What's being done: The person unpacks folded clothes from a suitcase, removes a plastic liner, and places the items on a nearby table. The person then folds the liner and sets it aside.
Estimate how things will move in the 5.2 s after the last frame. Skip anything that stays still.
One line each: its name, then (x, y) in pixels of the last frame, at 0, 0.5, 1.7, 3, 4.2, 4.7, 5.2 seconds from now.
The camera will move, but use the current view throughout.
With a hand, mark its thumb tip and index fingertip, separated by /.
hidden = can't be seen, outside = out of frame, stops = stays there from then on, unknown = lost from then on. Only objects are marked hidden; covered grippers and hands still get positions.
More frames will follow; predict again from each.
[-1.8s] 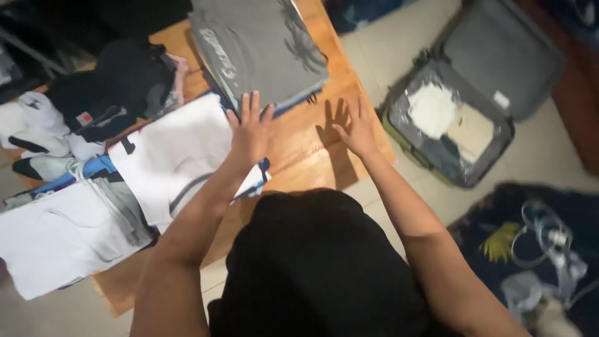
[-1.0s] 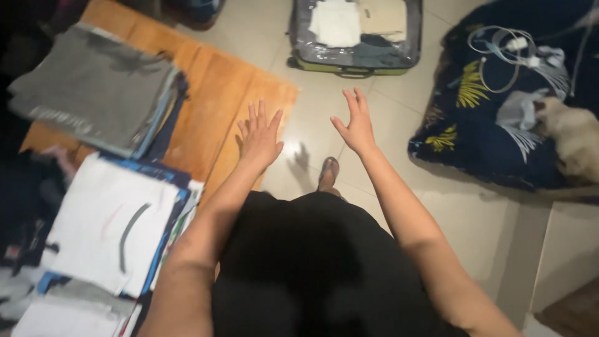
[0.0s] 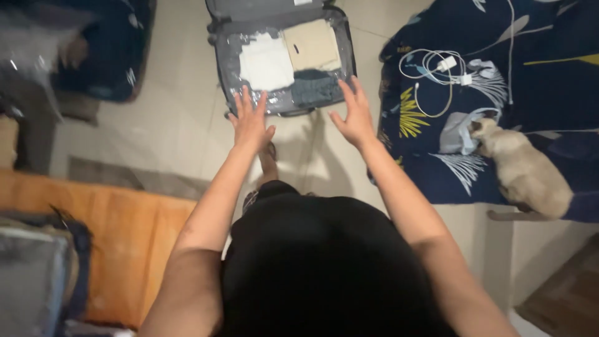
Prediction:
white garment: (266, 63) (266, 63) (266, 63) (266, 63) (266, 63) (283, 77) (282, 78)
left hand: (274, 131)/(264, 92) (274, 88)/(269, 47) (312, 105)/(299, 85) (317, 102)/(318, 94) (285, 101)/(277, 99) (274, 94)/(268, 90) (276, 99)/(265, 96)
right hand: (330, 116)/(341, 82) (337, 79)/(350, 45) (350, 64)/(350, 45) (349, 59)/(350, 56) (304, 87)/(304, 75) (298, 76)/(294, 70) (295, 87)/(299, 77)

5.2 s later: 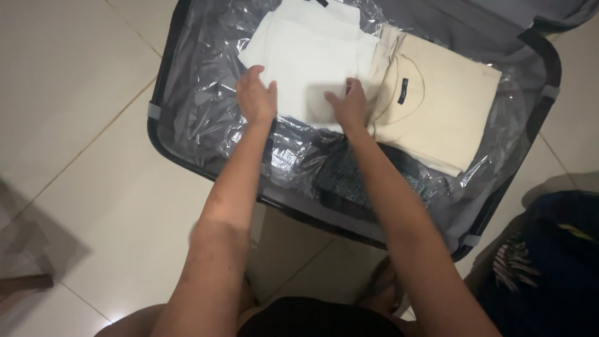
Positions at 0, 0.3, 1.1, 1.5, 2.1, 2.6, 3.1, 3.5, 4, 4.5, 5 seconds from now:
white garment: (309, 62) (317, 60) (306, 76) (308, 73) (315, 72) (321, 77) (339, 92) (354, 95) (316, 52) (290, 59) (290, 59)
speckled blue-gray knit beanie: (351, 178) (351, 178) (351, 178) (351, 178) (351, 178) (351, 178) (351, 178) (351, 178) (351, 178) (370, 171) (373, 175)
dark gray beanie: (398, 159) (398, 159) (398, 159) (398, 159) (398, 159) (398, 159) (398, 159) (398, 159) (398, 159) (398, 159) (411, 155)
left hand: (275, 85)/(258, 64) (295, 88)/(282, 57) (289, 146)/(282, 118) (289, 109)/(286, 107) (324, 129)/(319, 124) (327, 133)/(324, 116) (302, 107)/(306, 100) (329, 104)/(332, 79) (297, 19)/outside (336, 137)/(353, 131) (329, 156)/(345, 142)
right hand: (328, 93)/(348, 80) (343, 99)/(337, 97) (318, 150)/(318, 143) (339, 114)/(351, 127) (326, 122)/(330, 114) (352, 141)/(345, 128) (436, 142)/(436, 130) (482, 124)/(488, 108) (441, 96)/(458, 69) (383, 175)/(403, 138) (386, 169)/(391, 166)

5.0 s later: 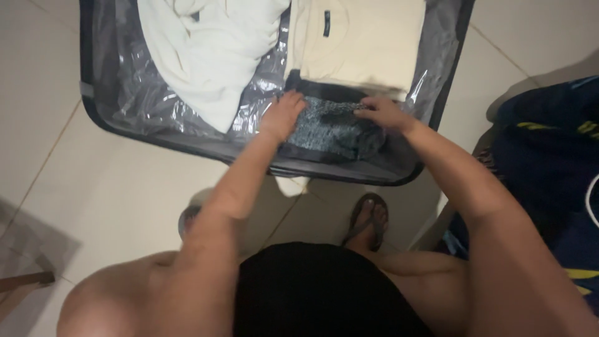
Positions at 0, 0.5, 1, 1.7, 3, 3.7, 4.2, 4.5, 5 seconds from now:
folded cream shirts: (356, 42) (356, 42) (356, 42) (356, 42) (359, 49) (355, 53) (362, 51) (337, 71) (274, 127)
speckled blue-gray knit beanie: (334, 128) (331, 125) (335, 122) outside (365, 5) (359, 4) outside outside (273, 38)
dark gray beanie: (332, 93) (326, 157) (340, 112) (362, 41) outside outside outside outside outside
left hand: (294, 125)/(304, 104) (303, 109)/(280, 94) (302, 131)/(293, 111) (322, 24)/(296, 9) (317, 48)/(297, 50) (312, 45)/(301, 51) (312, 53)/(315, 34) (287, 61)/(295, 36) (235, 92)/(246, 67)
right hand: (356, 116)/(361, 112) (353, 116)/(363, 95) (366, 134)/(371, 98) (409, 14)/(424, 6) (396, 30)/(403, 35) (394, 23)/(405, 31) (409, 12)/(407, 13) (410, 1)/outside (379, 36)/(357, 42)

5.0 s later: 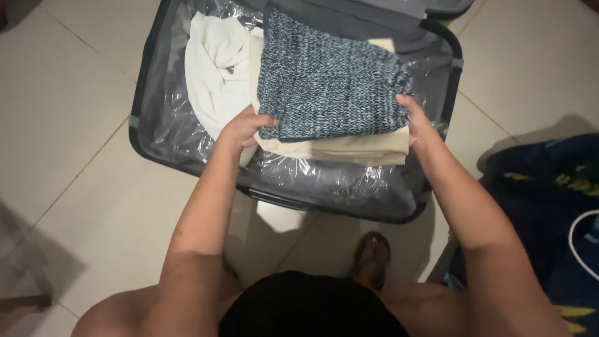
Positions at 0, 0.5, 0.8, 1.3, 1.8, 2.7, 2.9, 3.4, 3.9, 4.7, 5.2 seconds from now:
folded cream shirts: (332, 140) (324, 139) (218, 288) hidden hidden hidden hidden hidden hidden hidden hidden
speckled blue-gray knit beanie: (332, 82) (345, 50) (308, 28) hidden hidden hidden hidden hidden hidden hidden hidden
dark gray beanie: (328, 23) outside outside hidden hidden hidden hidden hidden hidden hidden hidden
left hand: (274, 124)/(286, 106) (256, 101)/(272, 73) (170, 136)/(196, 81) unknown
right hand: (397, 97)/(377, 99) (442, 76)/(409, 64) (466, 66)/(430, 48) unknown

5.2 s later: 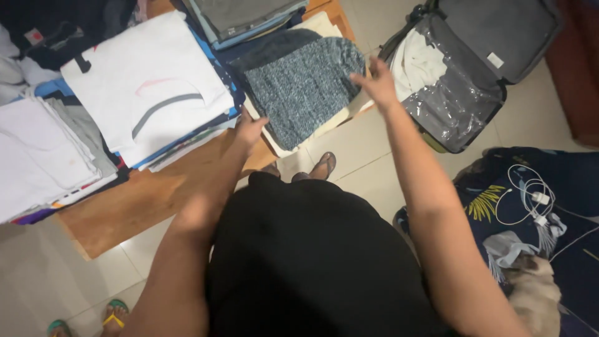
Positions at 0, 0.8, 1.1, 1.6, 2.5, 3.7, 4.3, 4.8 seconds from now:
folded cream shirts: (318, 126) (285, 97) stops
speckled blue-gray knit beanie: (303, 89) (311, 85) (312, 78) (307, 71) (317, 79) (282, 96) (259, 101) (319, 67)
dark gray beanie: (271, 49) (282, 40) (291, 33) (333, 112) (340, 122) (328, 59) (302, 71) (334, 109)
left hand: (266, 119)/(247, 104) (273, 84)/(263, 59) (265, 69)/(262, 51) (318, 134)/(322, 95) (313, 142)/(330, 120) (253, 78)/(292, 79) (274, 108)/(269, 93) (286, 89)/(285, 74)
right hand: (353, 73)/(369, 54) (350, 81)/(346, 76) (352, 74)/(361, 49) (350, 80)/(365, 75) (361, 77)/(365, 79) (308, 131)/(298, 96) (305, 139)/(305, 97) (330, 83)/(333, 71)

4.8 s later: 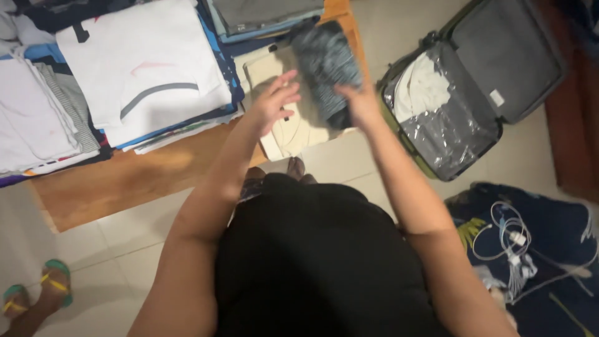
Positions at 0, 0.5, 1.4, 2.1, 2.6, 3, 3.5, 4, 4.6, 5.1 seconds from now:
white garment: (421, 88) (421, 88) (421, 88) (421, 88) (421, 88) (421, 88) (421, 88) (421, 88) (421, 88) (410, 134)
speckled blue-gray knit beanie: (329, 70) (325, 46) outside outside outside outside outside outside hidden hidden
dark gray beanie: (339, 114) (319, 104) outside hidden hidden hidden hidden hidden hidden hidden
left hand: (292, 87)/(294, 72) (268, 71)/(284, 74) outside (299, 96)/(324, 66) (360, 179)/(387, 163) (390, 181)/(413, 164) (422, 158)/(443, 138) (428, 145)/(446, 126) (408, 142)/(417, 129) (398, 145)/(411, 137)
right hand: (338, 88)/(343, 77) (364, 49)/(363, 44) (269, 25)/(271, 23) (337, 120)/(346, 116) (396, 219)/(405, 218) (430, 236)/(437, 235) (466, 215)/(476, 213) (466, 193)/(472, 191) (430, 164)/(440, 161) (412, 147)/(422, 147)

